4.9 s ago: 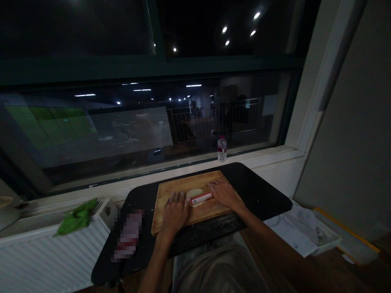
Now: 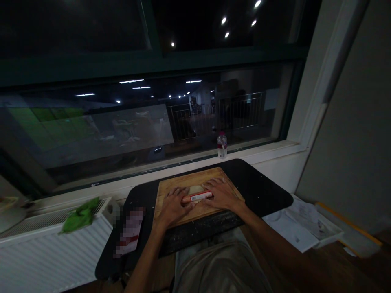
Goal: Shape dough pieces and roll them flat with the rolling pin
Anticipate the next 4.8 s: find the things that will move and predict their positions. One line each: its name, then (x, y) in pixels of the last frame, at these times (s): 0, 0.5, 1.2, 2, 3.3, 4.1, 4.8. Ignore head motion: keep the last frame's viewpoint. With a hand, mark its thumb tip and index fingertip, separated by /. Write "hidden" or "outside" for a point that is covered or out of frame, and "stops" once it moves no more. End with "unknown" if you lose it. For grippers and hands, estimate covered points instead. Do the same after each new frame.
right hand: (203, 199)/(202, 186) (203, 199)/(201, 187) (202, 196)/(198, 188) (200, 199)/(199, 188) (200, 200)/(197, 190) (203, 198)/(196, 189) (205, 201)/(198, 196)

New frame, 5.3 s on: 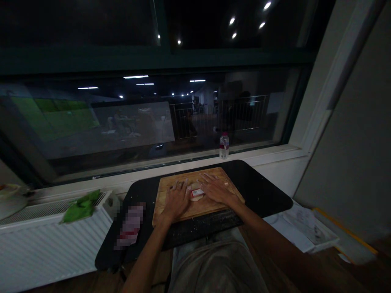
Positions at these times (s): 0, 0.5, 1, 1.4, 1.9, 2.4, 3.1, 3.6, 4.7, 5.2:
left hand: (189, 189)/(189, 181) (195, 199)/(192, 184) (197, 197)/(192, 187) (196, 197)/(192, 189) (194, 198)/(192, 188) (194, 197)/(193, 188) (192, 198)/(193, 190) (193, 203)/(195, 193) (196, 197)/(194, 187) (196, 196)/(195, 188)
right hand: (200, 186)/(195, 182) (201, 197)/(194, 184) (201, 198)/(195, 186) (200, 197)/(195, 186) (200, 198)/(196, 187) (199, 198)/(195, 186) (202, 195)/(196, 189) (203, 199)/(197, 193) (200, 197)/(194, 187) (200, 198)/(194, 186)

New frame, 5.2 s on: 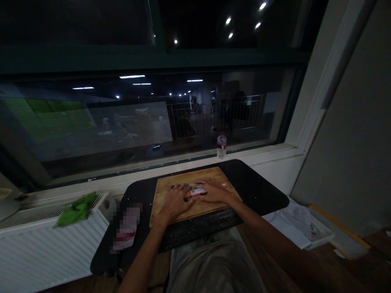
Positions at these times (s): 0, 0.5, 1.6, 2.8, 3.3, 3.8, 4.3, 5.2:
wooden rolling pin with red and white label: (198, 192) (199, 192) (198, 192) (198, 195) (197, 190) (201, 176) (200, 182) (196, 189)
left hand: (194, 197)/(193, 188) (193, 198)/(193, 188) (187, 189)/(190, 187) (189, 195)/(188, 187) (189, 184)/(187, 181) (200, 190)/(190, 185) (189, 201)/(198, 190) (179, 189)/(183, 185)
right hand: (198, 198)/(192, 186) (197, 199)/(192, 187) (197, 197)/(192, 185) (199, 196)/(194, 187) (197, 192)/(191, 184) (206, 181)/(202, 174) (204, 185)/(199, 178) (202, 182)/(201, 182)

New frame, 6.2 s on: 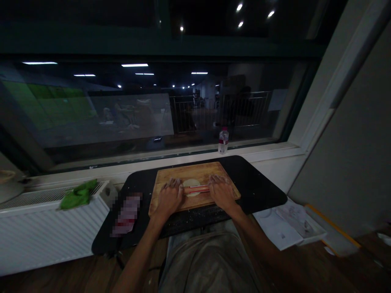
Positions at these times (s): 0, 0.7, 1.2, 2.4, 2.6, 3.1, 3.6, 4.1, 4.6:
left hand: (180, 187)/(182, 182) (180, 188)/(182, 182) (181, 183)/(183, 178) (195, 184)/(193, 183) (191, 186)/(188, 185) (184, 182)/(185, 182) (183, 186)/(184, 181) (190, 198)/(186, 185) (191, 198)/(186, 186)
right hand: (210, 182)/(209, 177) (212, 190)/(210, 180) (210, 183)/(211, 177) (205, 187)/(202, 179) (203, 186)/(199, 179) (203, 177)/(199, 176) (205, 179)/(201, 176) (205, 186)/(203, 180) (200, 196)/(200, 181)

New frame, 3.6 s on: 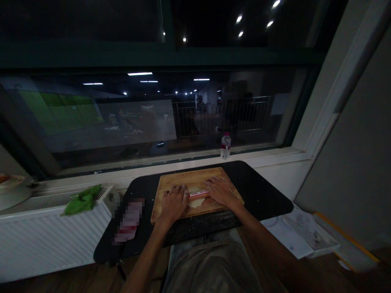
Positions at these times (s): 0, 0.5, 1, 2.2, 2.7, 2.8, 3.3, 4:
wooden rolling pin with red and white label: (198, 195) (199, 199) (200, 198) (199, 201) (200, 206) (200, 207) (198, 199) (197, 192)
left hand: (185, 192)/(186, 187) (192, 204)/(188, 191) (193, 205)/(188, 192) (187, 203)/(189, 194) (188, 211)/(192, 200) (188, 211)/(191, 199) (187, 196)/(188, 188) (188, 191)/(187, 186)
right hand: (207, 185)/(203, 182) (207, 192)/(205, 186) (202, 202)/(202, 187) (208, 198)/(202, 192) (208, 206)/(203, 198) (208, 206)/(203, 197) (207, 193)/(201, 188) (201, 181)/(200, 181)

